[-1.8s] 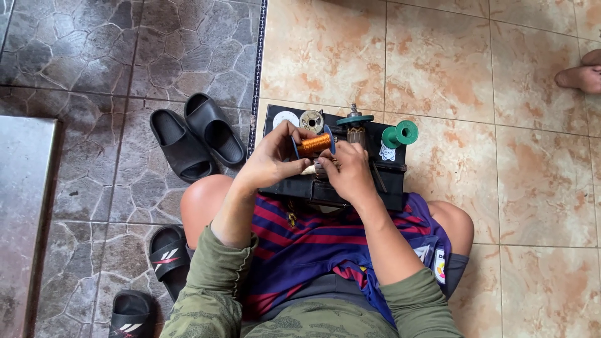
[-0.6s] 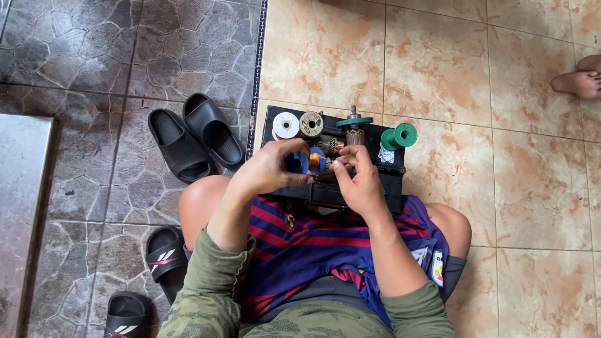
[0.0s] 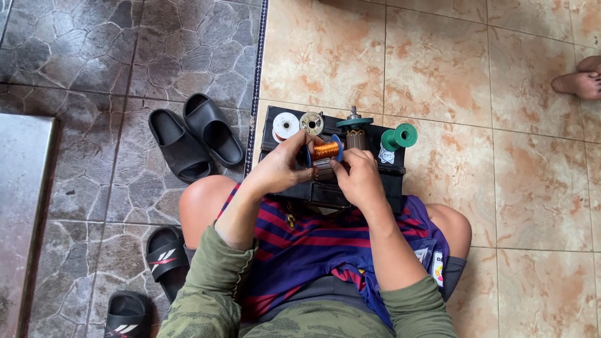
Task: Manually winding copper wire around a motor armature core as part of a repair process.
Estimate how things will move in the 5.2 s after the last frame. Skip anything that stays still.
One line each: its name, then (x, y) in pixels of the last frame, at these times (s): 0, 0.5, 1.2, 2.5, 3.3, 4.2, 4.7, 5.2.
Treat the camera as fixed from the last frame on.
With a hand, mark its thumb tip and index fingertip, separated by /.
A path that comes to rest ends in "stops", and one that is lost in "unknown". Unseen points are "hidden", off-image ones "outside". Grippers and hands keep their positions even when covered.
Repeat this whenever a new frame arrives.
blue spool of copper wire: (325, 150) (327, 153) (326, 151) (321, 144) (315, 142) stops
left hand: (317, 174)/(312, 154) (321, 174)/(315, 154) (324, 173)/(316, 153) (323, 165)/(311, 145) (316, 158)/(303, 139) stops
right hand: (333, 163)/(335, 163) (335, 167)/(335, 166) (334, 167)/(336, 168) (324, 151)/(326, 154) (325, 154)/(324, 159) (313, 164)/(313, 162) (316, 164)/(317, 163) (312, 169)/(313, 165)

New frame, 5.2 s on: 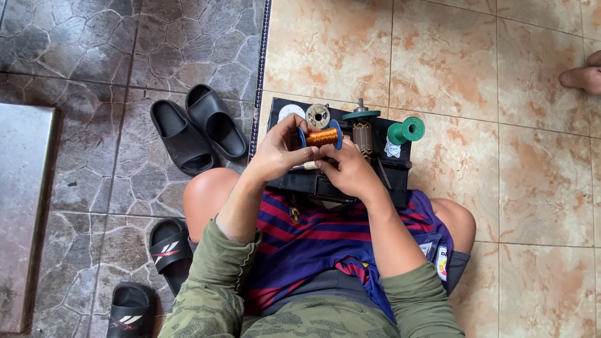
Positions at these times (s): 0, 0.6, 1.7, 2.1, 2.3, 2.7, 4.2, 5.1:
blue spool of copper wire: (321, 137) (323, 157) (324, 156) (325, 153) (330, 138) (327, 138) (321, 172) (316, 145)
motor armature with white-sleeved shaft: (324, 165) (339, 167) (329, 168) (331, 168) (331, 162) (326, 165) (332, 162) (321, 166)
left hand: (319, 152)/(308, 132) (324, 176)/(319, 155) (318, 162)/(312, 147) (323, 182)/(323, 159) (333, 167)/(322, 146) (324, 158)/(313, 140) (312, 181)/(321, 168) (312, 153)/(311, 139)
right hand: (316, 163)/(318, 160) (344, 159)/(343, 158) (339, 157)/(337, 156) (346, 156)/(351, 146) (343, 152)/(358, 145) (326, 161)/(326, 157) (350, 146)/(353, 147) (318, 159)/(323, 153)

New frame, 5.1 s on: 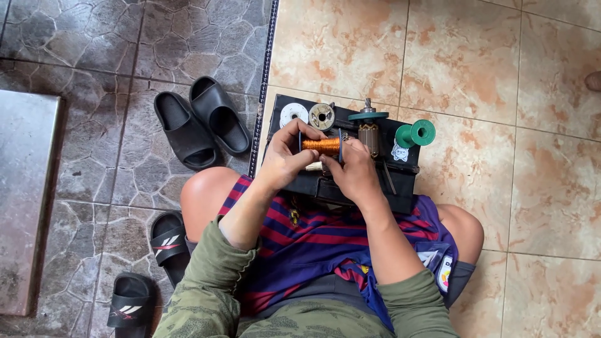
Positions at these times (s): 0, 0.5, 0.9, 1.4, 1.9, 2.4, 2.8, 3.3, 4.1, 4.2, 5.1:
blue spool of copper wire: (321, 146) (322, 185) (320, 149) (329, 144) (317, 164) (331, 147) (319, 158) (331, 146) (314, 142) (314, 149) (327, 174)
left hand: (317, 153)/(316, 139) (315, 192)/(321, 178) (318, 164)/(317, 146) (324, 154)/(325, 139) (311, 177)/(315, 160) (328, 156)/(326, 143) (314, 162)/(319, 148) (328, 157)/(324, 143) (311, 145)/(307, 133) (310, 151)/(307, 138) (318, 183)/(322, 165)
right hand: (323, 159)/(329, 154) (332, 166)/(331, 158) (338, 162)/(340, 151) (338, 156)/(342, 159) (335, 146)/(334, 144) (341, 161)/(338, 157) (324, 153)/(318, 153) (341, 173)/(353, 163) (323, 161)/(323, 158) (320, 162)/(318, 162) (339, 158)/(333, 157)

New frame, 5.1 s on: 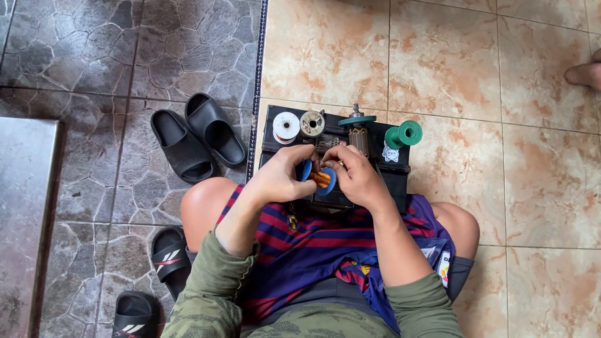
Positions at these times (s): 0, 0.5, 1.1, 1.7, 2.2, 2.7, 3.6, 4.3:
blue spool of copper wire: (319, 177) (318, 153) (335, 177) (346, 172) (322, 138) (313, 132) (333, 168) (326, 149)
left hand: (311, 187)/(314, 169) (316, 168)/(314, 158) (319, 155)/(321, 150) (328, 187)/(339, 152) (310, 154)/(315, 127) (302, 145)/(307, 119) (316, 161)/(322, 153) (308, 147)/(315, 136)
right hand: (330, 161)/(324, 161) (332, 158)/(343, 152) (344, 164)/(339, 158) (341, 171)/(350, 157) (324, 162)/(316, 161) (317, 169)/(312, 167) (334, 153)/(331, 154) (332, 163)/(330, 163)

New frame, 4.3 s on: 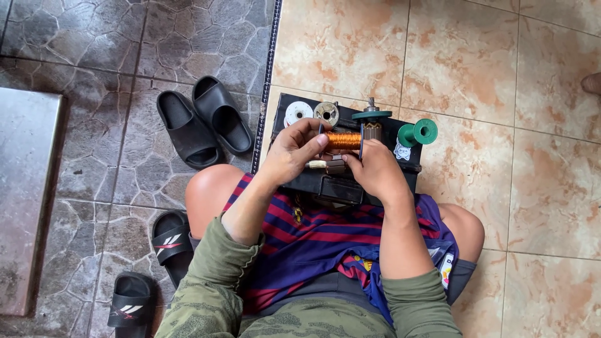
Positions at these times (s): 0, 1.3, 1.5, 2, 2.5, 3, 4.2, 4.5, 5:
blue spool of copper wire: (342, 141) (347, 142) (349, 145) (348, 145) (347, 144) (348, 144) (348, 146) (348, 146) (343, 153)
left hand: (324, 137)/(331, 126) (331, 143)/(334, 128) (335, 144)/(337, 130) (335, 148)/(335, 131) (331, 145)/(333, 129) (332, 144)/(334, 128) (333, 146)/(336, 129) (332, 145)/(335, 129) (324, 142)/(335, 135)
right hand: (345, 155)/(343, 155) (347, 170)/(346, 167) (348, 172)/(347, 167) (350, 170)/(350, 166) (349, 162)/(349, 160) (346, 162)/(345, 161) (350, 163)/(349, 162) (348, 164)/(349, 162) (352, 154)/(347, 146)

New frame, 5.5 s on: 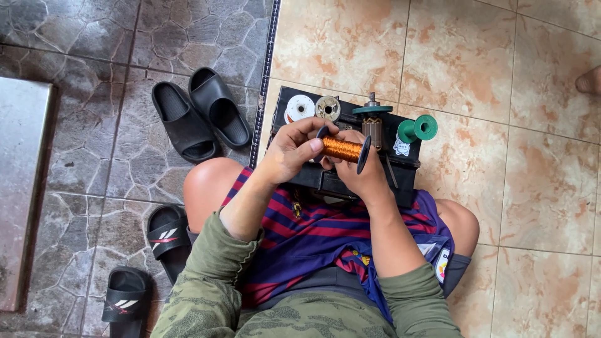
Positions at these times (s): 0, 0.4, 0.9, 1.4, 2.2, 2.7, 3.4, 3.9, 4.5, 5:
blue spool of copper wire: (343, 149) (339, 148) (325, 113) (342, 180) (322, 162) (330, 124) (320, 150) (314, 125) (323, 155) (331, 164)
left hand: (321, 140)/(335, 129) (316, 140)/(330, 129) (307, 116)/(311, 102) (336, 180)/(335, 164) (319, 149)/(323, 140) (320, 127)/(314, 116) (308, 128)/(315, 139) (296, 109)/(305, 111) (332, 152)/(327, 132) (330, 147)/(330, 142)
right hand: (333, 147)/(332, 144) (327, 143)/(329, 151) (350, 164)/(348, 168) (358, 149)/(352, 149) (334, 148)/(330, 151) (341, 156)/(339, 151) (335, 140)/(329, 137) (332, 162)/(334, 145) (341, 154)/(339, 154) (349, 158)/(348, 154)

